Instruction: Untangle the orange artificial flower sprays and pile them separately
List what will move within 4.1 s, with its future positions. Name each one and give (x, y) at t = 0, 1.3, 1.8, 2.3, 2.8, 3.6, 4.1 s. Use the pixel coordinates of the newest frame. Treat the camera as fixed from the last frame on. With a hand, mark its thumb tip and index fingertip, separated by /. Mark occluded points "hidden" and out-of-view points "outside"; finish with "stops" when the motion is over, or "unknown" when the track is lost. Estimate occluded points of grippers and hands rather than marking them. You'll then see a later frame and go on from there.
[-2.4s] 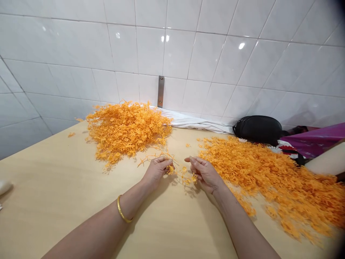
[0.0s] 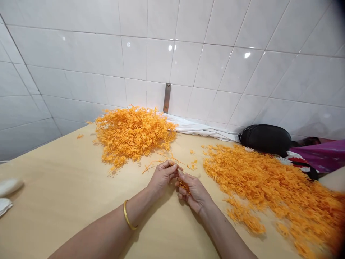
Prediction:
small orange artificial flower spray: (174, 171) (174, 171) (177, 170) (172, 168) (174, 173) (182, 185) (181, 193)
left hand: (178, 166)/(176, 169) (174, 161)/(174, 167) (187, 180)/(182, 185) (184, 175)/(181, 182) (185, 183)/(182, 190) (184, 235)/(179, 237) unknown
right hand: (180, 169)/(178, 176) (186, 176)/(189, 182) (200, 166)/(202, 174) (194, 169)/(194, 175) unknown

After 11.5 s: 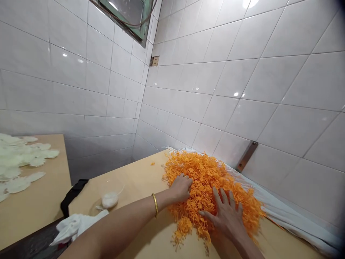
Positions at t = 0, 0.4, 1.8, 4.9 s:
tangled bunch of orange artificial flower sprays: (208, 193) (209, 193) (212, 194) (217, 195)
left hand: (189, 189)/(191, 192) (176, 152)/(177, 152) (220, 237)/(229, 236) (204, 205)/(204, 179)
right hand: (203, 209)/(215, 189) (208, 218)/(215, 201) (216, 193)/(219, 184) unknown

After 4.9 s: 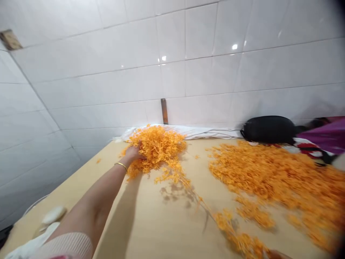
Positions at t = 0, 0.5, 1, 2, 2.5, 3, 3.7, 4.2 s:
tangled bunch of orange artificial flower sprays: (156, 147) (154, 149) (150, 150) (148, 145) (144, 146) stops
long orange artificial flower spray: hidden hidden (187, 206) (175, 205) (200, 215) (233, 227) (197, 178) (208, 175)
left hand: (146, 158)/(141, 144) (140, 154)/(135, 154) (145, 167)/(145, 167) (148, 155)/(154, 147) (150, 156)/(149, 145) (180, 178)/(177, 183) (204, 169)/(203, 165) (221, 164)/(225, 161)

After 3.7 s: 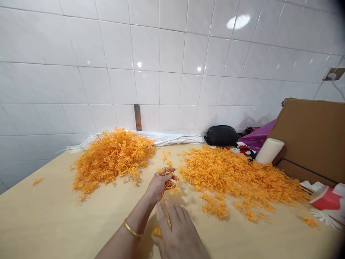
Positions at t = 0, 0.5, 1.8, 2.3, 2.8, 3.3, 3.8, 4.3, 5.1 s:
long orange artificial flower spray: (169, 184) (178, 180) (178, 164) (177, 172) (175, 177) (175, 178) (174, 177) (173, 179) (173, 180)
left hand: (175, 174)/(175, 170) (188, 168)/(192, 164) (183, 154)/(182, 158) (185, 155)/(182, 160) (184, 156)/(181, 162) (185, 158)/(179, 164) (183, 156)/(177, 162) (185, 162)/(178, 167) (183, 159)/(176, 165)
right hand: (155, 232)/(155, 206) (197, 139)/(192, 142) (191, 138)/(189, 143) (190, 141)/(191, 144) (206, 142)/(209, 139) (185, 151)/(184, 153) (184, 145)/(187, 151) (191, 146)/(190, 146) (202, 142)/(206, 148)

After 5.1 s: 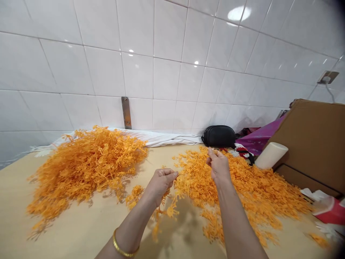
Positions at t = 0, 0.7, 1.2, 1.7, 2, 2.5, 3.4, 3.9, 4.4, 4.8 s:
long orange artificial flower spray: (167, 202) (173, 192) (170, 191) (171, 194) (174, 196) (174, 195) (172, 196) (172, 197) (172, 193) (169, 188)
left hand: (181, 172)/(171, 180) (176, 168)/(175, 169) (170, 165)/(169, 167) (176, 170)/(175, 174) (178, 170)/(173, 178) (176, 168)/(173, 175) (174, 164)/(171, 171) (173, 162)/(170, 169) (169, 160)/(167, 165) (170, 162)/(168, 166)
right hand: (204, 149)/(208, 156) (177, 167)/(175, 165) (182, 167)/(181, 169) (178, 169)/(182, 172) (181, 172)/(186, 169) (177, 170)/(179, 173) (196, 158)/(199, 164) (176, 173)/(177, 173) (176, 167)/(174, 164) (171, 165)/(174, 169)

